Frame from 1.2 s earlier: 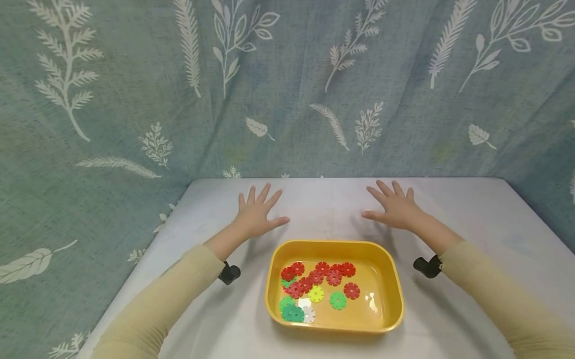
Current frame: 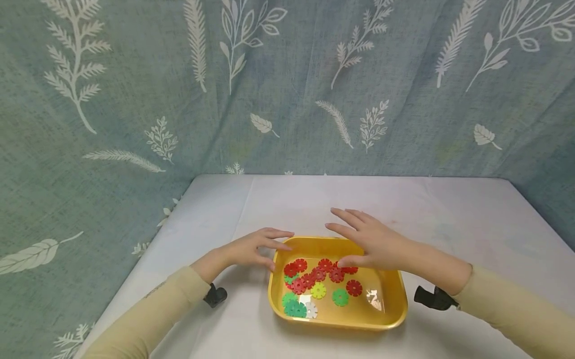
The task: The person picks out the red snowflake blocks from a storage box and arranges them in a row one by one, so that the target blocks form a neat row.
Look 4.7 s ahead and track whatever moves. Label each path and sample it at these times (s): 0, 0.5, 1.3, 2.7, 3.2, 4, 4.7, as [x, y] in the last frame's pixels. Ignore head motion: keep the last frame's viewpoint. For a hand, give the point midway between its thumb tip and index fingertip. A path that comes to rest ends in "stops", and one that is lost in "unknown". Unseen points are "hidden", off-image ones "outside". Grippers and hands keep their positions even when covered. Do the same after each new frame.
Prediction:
red snowflake block: [290, 269] [290, 269] [290, 269] [290, 275] [293, 272] [303, 227] [303, 188]
right hand: [320, 244] [305, 253] [284, 267] [280, 276] [281, 272] [291, 226] [292, 187]

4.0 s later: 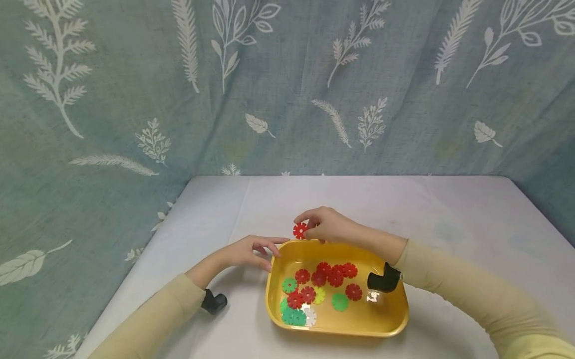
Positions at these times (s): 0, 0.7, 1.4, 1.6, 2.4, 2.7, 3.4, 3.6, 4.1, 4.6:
red snowflake block: [300, 230] [299, 190] [298, 189] [299, 190] [323, 200] [331, 206] stops
right hand: [287, 230] [289, 189] [288, 189] [289, 189] [313, 199] [322, 204] [329, 203] [333, 195] [322, 194] [297, 250]

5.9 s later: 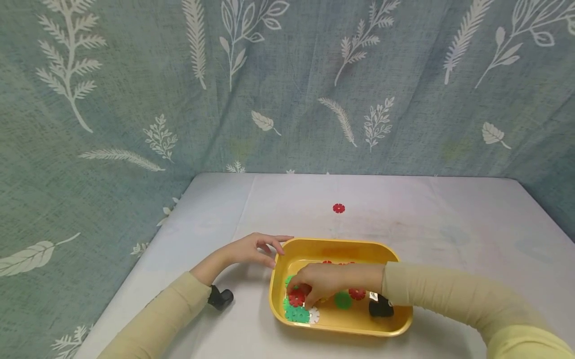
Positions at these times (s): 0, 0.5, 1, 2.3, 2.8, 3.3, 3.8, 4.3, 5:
red snowflake block: [296, 298] [299, 299] [300, 294] [313, 222] [337, 183] [357, 174] [363, 177] [363, 190] [360, 207]
right hand: [286, 301] [289, 300] [287, 296] [299, 224] [322, 185] [342, 173] [349, 178] [349, 190] [346, 207]

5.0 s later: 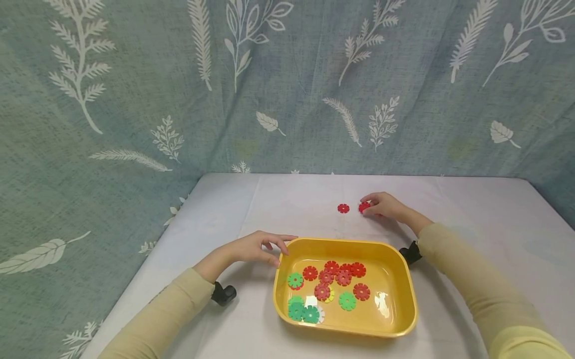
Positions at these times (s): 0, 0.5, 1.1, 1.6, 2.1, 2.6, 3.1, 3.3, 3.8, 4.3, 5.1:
right hand: [351, 207] [348, 209] [349, 210] [354, 203] [350, 205] [321, 244] [306, 277] [306, 284] [309, 297] [310, 299] [309, 292]

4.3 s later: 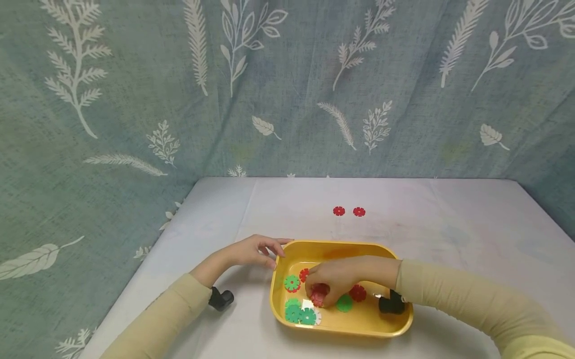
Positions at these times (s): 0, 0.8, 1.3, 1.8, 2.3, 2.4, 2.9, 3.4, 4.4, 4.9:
red snowflake block: [318, 298] [319, 289] [315, 281] [324, 257] [342, 230] [348, 222] [372, 200] [378, 202] [380, 210] [378, 212]
right hand: [307, 301] [305, 294] [302, 282] [310, 261] [328, 234] [334, 226] [357, 202] [365, 202] [367, 211] [367, 213]

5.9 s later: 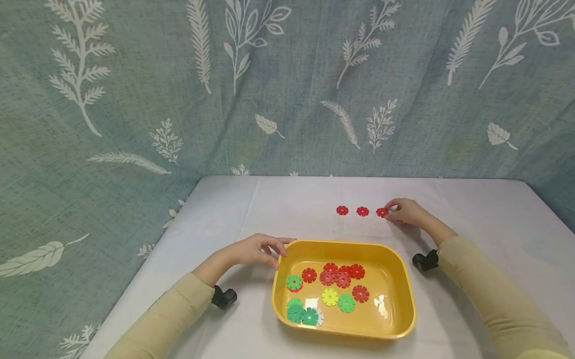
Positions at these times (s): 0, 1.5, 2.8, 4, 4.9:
right hand: [374, 213] [335, 235] [297, 271] [297, 288] [300, 267]

